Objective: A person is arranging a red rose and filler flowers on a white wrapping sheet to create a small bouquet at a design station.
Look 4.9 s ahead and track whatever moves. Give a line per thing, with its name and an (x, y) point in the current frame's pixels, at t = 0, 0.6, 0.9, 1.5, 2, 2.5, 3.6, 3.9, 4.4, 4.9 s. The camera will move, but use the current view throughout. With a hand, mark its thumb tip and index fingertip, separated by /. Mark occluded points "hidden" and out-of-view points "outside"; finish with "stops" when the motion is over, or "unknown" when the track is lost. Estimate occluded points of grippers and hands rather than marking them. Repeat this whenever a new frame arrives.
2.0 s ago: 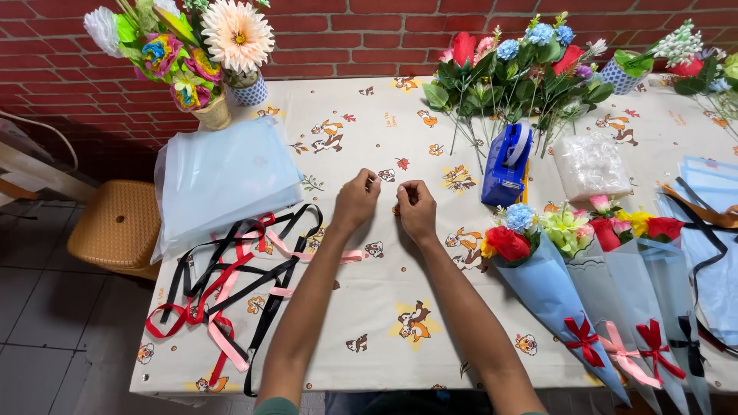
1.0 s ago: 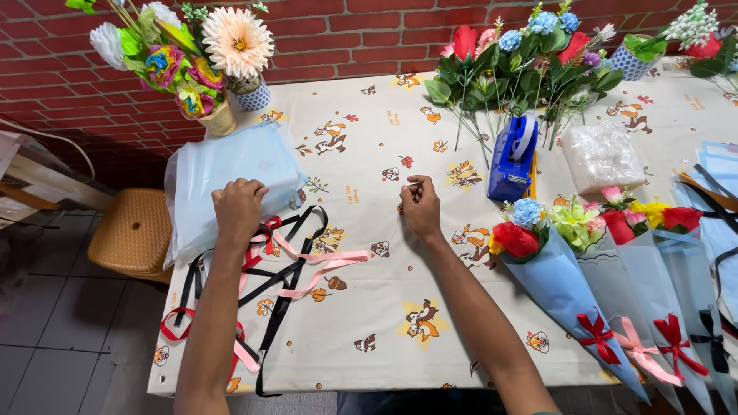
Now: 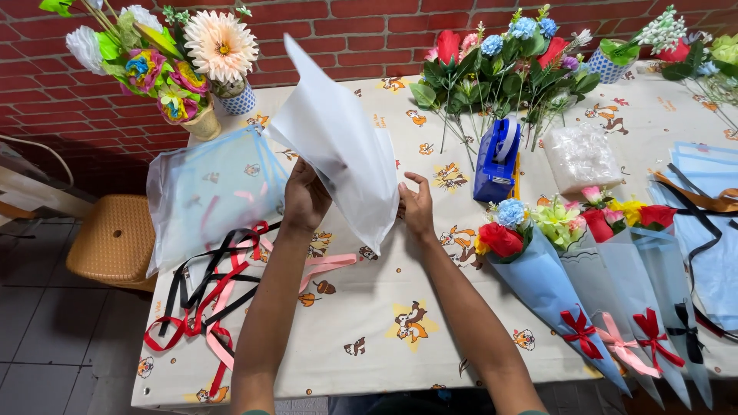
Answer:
white translucent wrapping sheet: (340, 148) (373, 167) (369, 176) (370, 182) (368, 178) (370, 178) (362, 179) (364, 179) (368, 181) (372, 182)
left hand: (319, 170)/(322, 148) (331, 185)/(316, 175) (332, 195)/(305, 182) (327, 196)/(309, 181) (376, 221)/(380, 198) (386, 234)/(366, 198) (386, 266)/(362, 208) (371, 256)/(365, 204) (352, 224)/(337, 198) (341, 209)/(320, 188)
right hand: (402, 187)/(405, 177) (433, 179)/(433, 174) (427, 183)/(432, 178) (418, 206)/(426, 197) (383, 231)/(378, 206) (394, 217)/(399, 190) (379, 228)/(373, 209) (359, 250)/(358, 218) (369, 247)/(383, 208) (365, 261)/(382, 211)

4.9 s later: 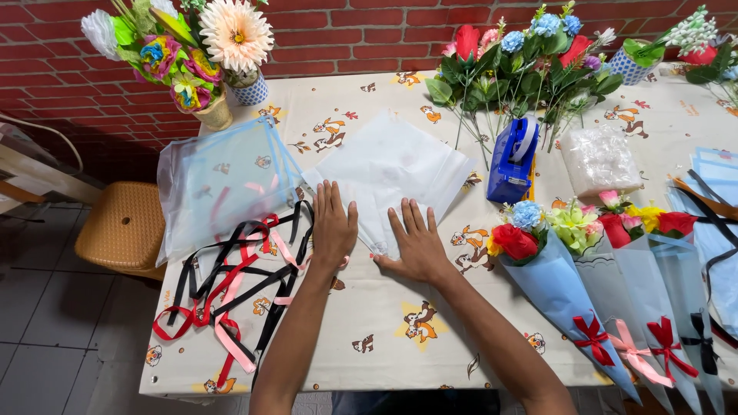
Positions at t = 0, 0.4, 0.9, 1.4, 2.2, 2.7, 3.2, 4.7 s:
left hand: (354, 205)/(333, 183) (396, 206)/(385, 182) (398, 215)/(383, 189) (411, 235)/(382, 197) (393, 230)/(396, 213) (402, 235)/(385, 199) (389, 241)/(374, 202) (390, 236)/(404, 221)
right hand: (376, 259)/(395, 208) (380, 252)/(398, 208) (413, 216)/(418, 194) (420, 203)/(434, 177) (426, 202)/(437, 178) (428, 199)/(449, 177) (379, 233)/(367, 215) unknown

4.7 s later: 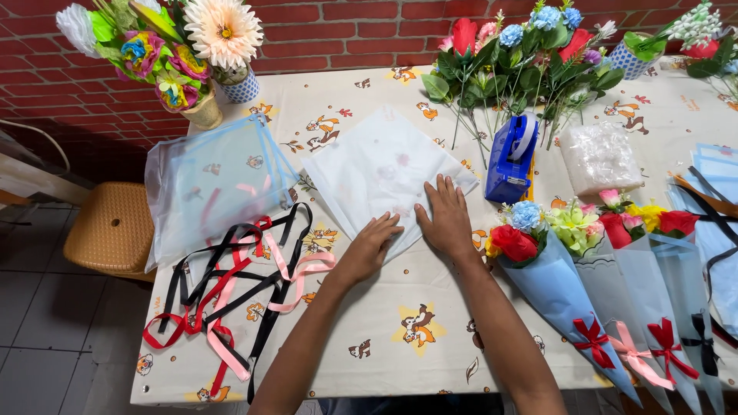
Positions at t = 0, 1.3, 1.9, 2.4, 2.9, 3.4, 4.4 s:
white translucent wrapping sheet: (387, 179) (383, 181) (382, 181) (385, 183) (384, 181) (366, 178) (358, 180)
red rose with leafy stem: (461, 63) (461, 63) (461, 63) (461, 63) (461, 63) (461, 63) (420, 43)
left hand: (387, 241)/(401, 225) (382, 244)/(375, 209) (383, 282)/(373, 212) (366, 222)/(350, 197) (386, 215)/(379, 192) (403, 235)/(389, 202) (372, 212)/(379, 207)

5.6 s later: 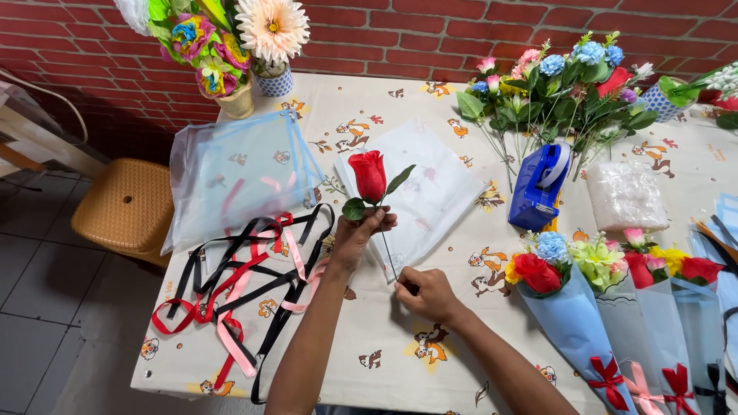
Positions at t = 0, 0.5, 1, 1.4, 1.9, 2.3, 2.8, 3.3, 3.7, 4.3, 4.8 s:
red rose with leafy stem: (374, 202) (371, 201) (368, 196) (359, 192) (354, 189) (365, 186) (365, 184) (365, 183) (364, 184) (368, 185) (367, 189)
pink rosebud sprig: (497, 101) (497, 101) (497, 101) (497, 101) (497, 101) (497, 101) (499, 95) (507, 88) (520, 65) (497, 75) (555, 8)
left hand: (379, 213)/(386, 210) (377, 217)/(377, 221) (372, 211)/(381, 211) (365, 207)/(370, 207) (364, 206)/(368, 203) (370, 206)/(375, 203) (373, 205)/(379, 202) (372, 204)/(377, 202) (372, 205)/(378, 203) (374, 208)/(380, 206) (375, 210)/(382, 208)
right hand: (396, 286)/(405, 288) (398, 285)/(404, 285) (401, 280)/(405, 281) (399, 279)/(402, 280) (433, 238)/(428, 243) (496, 131)/(494, 128) (506, 140)/(506, 133) (510, 135)/(515, 126) (512, 116)/(517, 119) (483, 123)/(481, 119) (515, 110)/(514, 105)

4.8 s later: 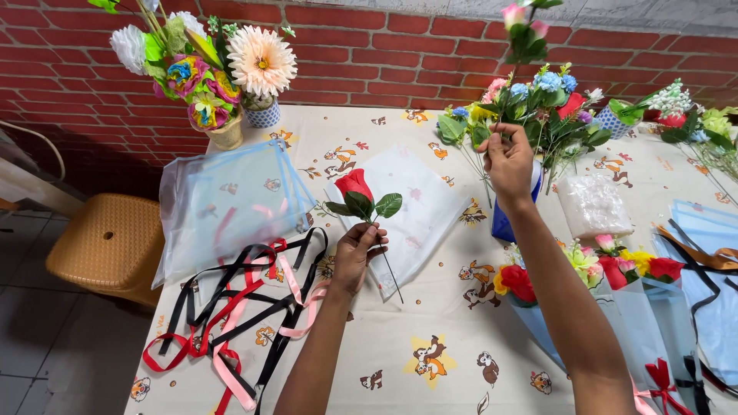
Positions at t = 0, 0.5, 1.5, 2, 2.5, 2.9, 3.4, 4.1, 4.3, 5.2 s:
red rose with leafy stem: (363, 210) (369, 211) (377, 220) (379, 219) (380, 222) (378, 222) (374, 220) (377, 218) (374, 219) (365, 223)
pink rosebud sprig: (521, 48) (416, 172) (401, 196) (400, 195) (399, 198) (396, 197) (393, 200) (396, 199) (391, 200) (380, 204)
left hand: (372, 230)/(378, 227) (377, 232)/(383, 229) (389, 238)/(392, 236) (392, 238)/(393, 236) (392, 241)/(395, 239) (392, 243)/(392, 238) (392, 242)/(392, 239) (403, 252)/(397, 235) (400, 252)/(396, 244) (389, 242)/(389, 241)
right hand: (494, 133)/(492, 129) (413, 249)/(411, 245) (405, 266)/(406, 260) stops

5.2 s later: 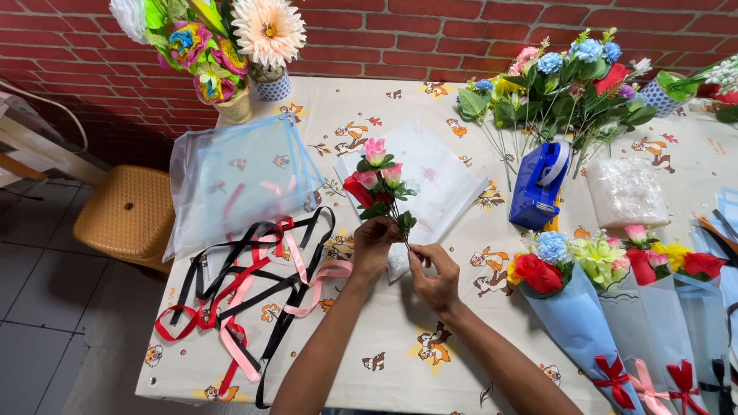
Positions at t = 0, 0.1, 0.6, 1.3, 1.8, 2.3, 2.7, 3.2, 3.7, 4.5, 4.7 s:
red rose with leafy stem: (371, 205) (370, 204) (372, 207) (389, 200) (388, 200) (385, 196) (378, 199) (388, 196) (386, 194) (386, 188) (388, 188)
pink rosebud sprig: (384, 188) (382, 188) (386, 188) (406, 177) (403, 176) (398, 175) (386, 179) (400, 175) (394, 174) (394, 168) (394, 166)
left hand: (396, 226)/(396, 225) (394, 224)/(394, 224) (399, 227)/(396, 227) (412, 236)/(410, 216) (415, 232)/(414, 214) (411, 231)/(407, 213) (413, 234)/(412, 229) (412, 230)/(418, 230) (410, 228)/(412, 227) stops
right hand: (411, 254)/(412, 245) (412, 255)/(412, 246) (412, 254)/(411, 246) (420, 250)/(416, 236) (417, 249)/(419, 239) (413, 251)/(416, 241) (418, 250)/(420, 243) (420, 249)/(421, 247) (417, 254)/(418, 245) (541, 199)/(545, 193) (606, 142)/(599, 139)

